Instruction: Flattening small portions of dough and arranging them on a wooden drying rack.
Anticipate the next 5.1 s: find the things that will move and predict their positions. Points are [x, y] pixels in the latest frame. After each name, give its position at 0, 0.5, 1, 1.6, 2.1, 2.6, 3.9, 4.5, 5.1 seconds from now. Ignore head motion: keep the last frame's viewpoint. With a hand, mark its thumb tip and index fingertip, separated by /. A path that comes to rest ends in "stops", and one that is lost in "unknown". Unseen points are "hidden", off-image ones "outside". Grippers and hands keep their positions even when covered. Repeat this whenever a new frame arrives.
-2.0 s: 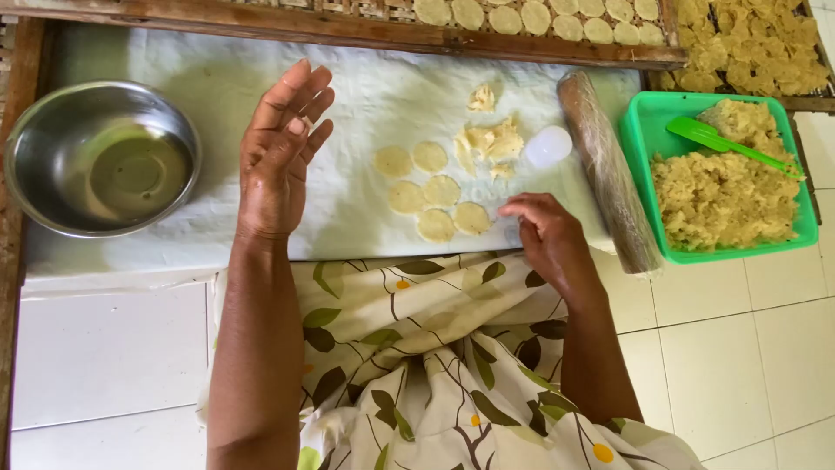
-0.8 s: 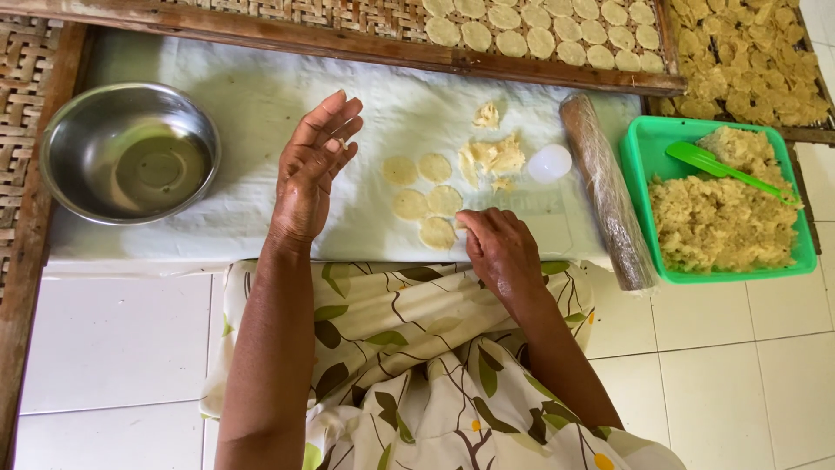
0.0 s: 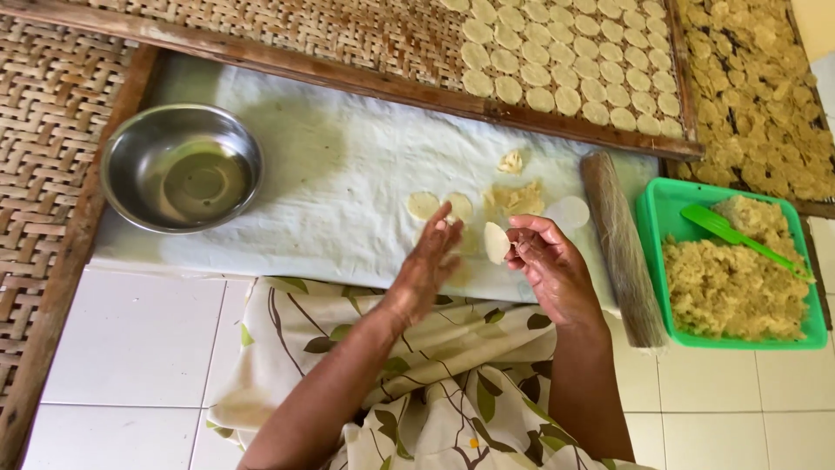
flat round dough disc: [496, 243] [476, 233] [485, 231] [458, 24] outside outside outside outside outside
left hand: [437, 223]/[447, 205] [423, 213]/[452, 198] [459, 194]/[480, 191] [366, 120]/[381, 103] [349, 109]/[370, 93] [354, 114]/[377, 101] [359, 112]/[383, 100] [351, 107]/[374, 94] [343, 102]/[359, 84]
right hand: [524, 244]/[517, 223] [509, 247]/[500, 224] [505, 229]/[504, 202] [495, 38]/[499, 24] [469, 5]/outside [470, 12]/outside [485, 18]/outside [499, 14]/outside [451, 189]/[453, 179]

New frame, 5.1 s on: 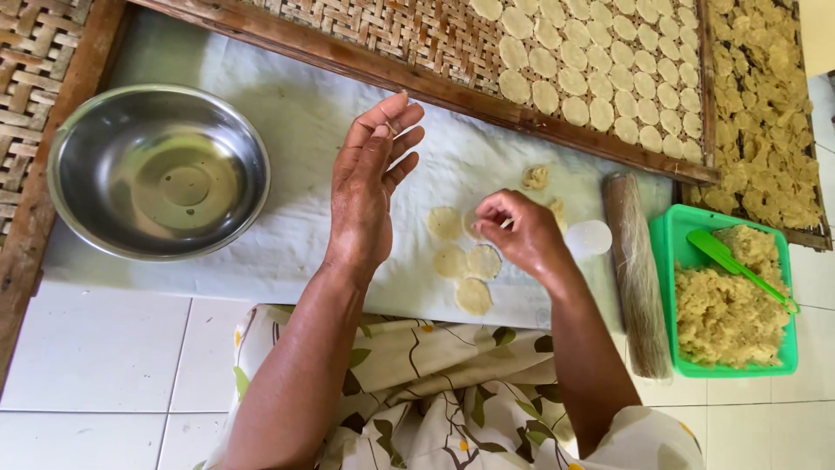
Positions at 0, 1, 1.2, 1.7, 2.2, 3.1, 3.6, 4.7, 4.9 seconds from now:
flat round dough disc: [476, 225] [479, 231] [480, 231] [493, 216] [482, 206] [530, 123] [489, 41] [487, 33] [491, 39]
left hand: [381, 128]/[399, 101] [384, 136]/[401, 105] [387, 140]/[405, 107] [446, 180]/[457, 153] [437, 175]/[455, 162] [445, 180]/[458, 162] [440, 175]/[456, 157] stops
right hand: [477, 225]/[480, 214] [491, 228]/[472, 218] [496, 229]/[477, 219] [521, 217]/[505, 206] [523, 214]/[519, 197] [553, 120]/[552, 100] [514, 41]/[520, 21] [516, 38]/[516, 13] [520, 43]/[521, 20]

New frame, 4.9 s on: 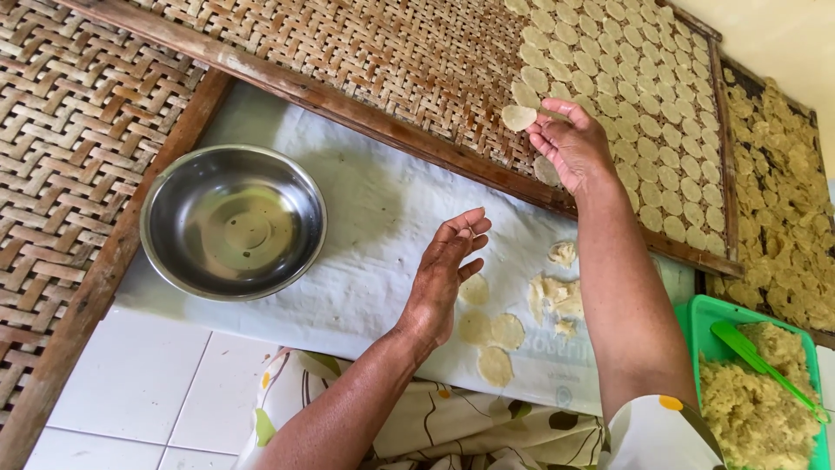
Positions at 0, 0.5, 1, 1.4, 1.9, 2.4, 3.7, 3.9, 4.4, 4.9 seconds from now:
flat round dough disc: [494, 366] [494, 366] [494, 366] [494, 366] [494, 366] [494, 366] [498, 381] [505, 377] [533, 381] [537, 355]
left hand: [466, 230]/[481, 215] [465, 230]/[482, 216] [465, 229]/[482, 215] [462, 228]/[481, 214] [456, 227]/[474, 211] [434, 215]/[452, 193] [430, 212]/[445, 187] [429, 213]/[449, 190] [521, 280]/[536, 268] [523, 288]/[541, 295]
right hand: [543, 122]/[544, 103] [554, 134]/[546, 100] [549, 128]/[544, 101] [541, 125]/[549, 95] [544, 128]/[539, 109] [541, 163]/[535, 142] [512, 366]/[506, 344] [521, 360]/[517, 335] [559, 355]/[553, 329] [569, 326]/[564, 300]

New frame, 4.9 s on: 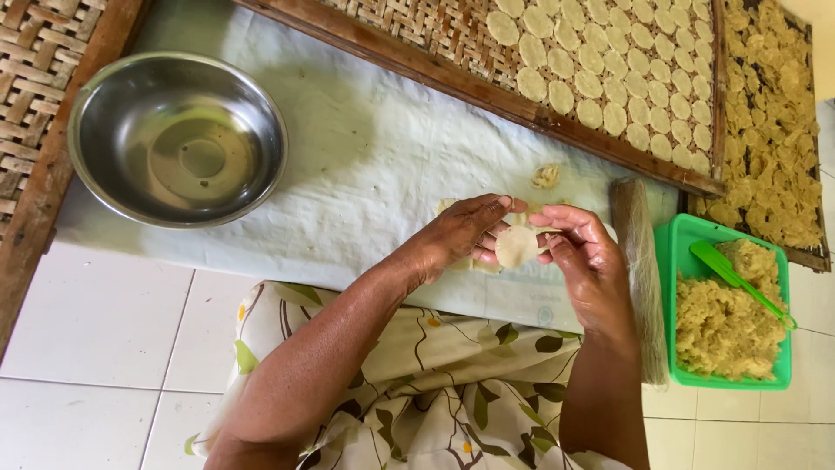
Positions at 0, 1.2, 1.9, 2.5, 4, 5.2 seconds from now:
flat round dough disc: [515, 245] [508, 204] [506, 65] [501, 68] [492, 73] [492, 73]
left hand: [505, 198]/[524, 211] [476, 172]/[502, 178] [437, 134]/[449, 112] [436, 135]/[450, 117] [431, 134]/[451, 125] [429, 138]/[439, 115]
right hand: [551, 238]/[548, 212] [531, 221]/[554, 179] [531, 70]/[545, 33] [528, 75]/[540, 44] [547, 96]/[550, 59] [544, 273]/[524, 244]

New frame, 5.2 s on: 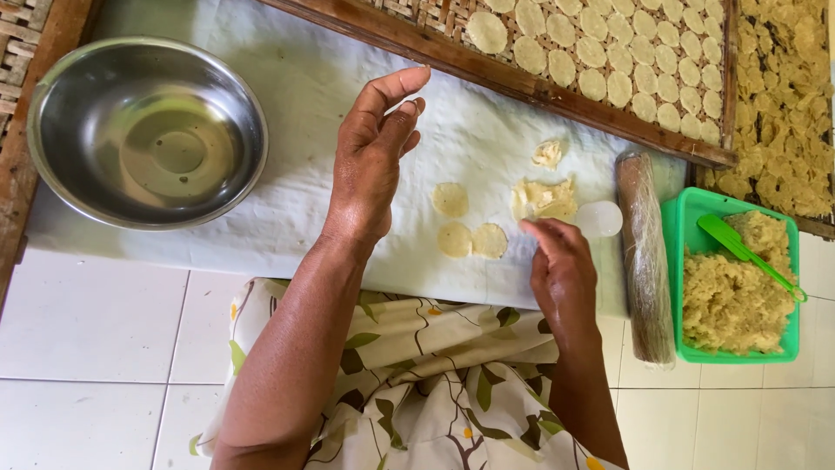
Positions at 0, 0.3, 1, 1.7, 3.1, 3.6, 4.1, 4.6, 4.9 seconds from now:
left hand: [412, 107]/[422, 79] [414, 107]/[426, 81] [415, 111]/[425, 82] [415, 112]/[426, 83] [418, 112]/[429, 84] [418, 111]/[429, 84] [420, 113]/[430, 87] [422, 117]/[434, 89] [422, 120]/[433, 93]
right hand: [540, 251]/[519, 221] [509, 262]/[485, 228] [496, 269]/[473, 244] [500, 271]/[475, 250] [497, 266]/[475, 245] [525, 259]/[527, 254] [498, 229]/[501, 217] [536, 209]/[530, 194] [543, 209]/[539, 199]

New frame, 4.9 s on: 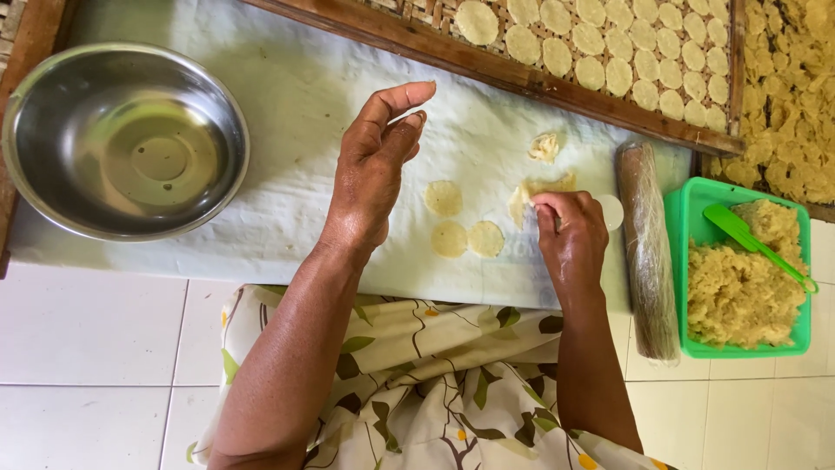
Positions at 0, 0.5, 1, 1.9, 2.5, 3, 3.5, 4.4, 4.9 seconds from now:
flat round dough disc: [485, 238] [485, 238] [485, 238] [485, 238] [482, 241] [483, 241] [483, 241] [499, 241] [487, 202]
left hand: [417, 121]/[429, 93] [417, 124]/[429, 98] [417, 120]/[431, 91] [420, 119]/[434, 91] [420, 122]/[436, 95] [424, 123]/[440, 97] [427, 124]/[445, 100] [463, 168]/[468, 147] [465, 157]/[473, 150]
right hand: [543, 207]/[539, 198] [588, 179]/[568, 163] [497, 251]/[501, 244] [478, 259]/[484, 246] [494, 244]/[488, 223] [519, 241]/[505, 222] [504, 241]/[495, 219] [512, 248]/[523, 222] [509, 231]/[508, 199]

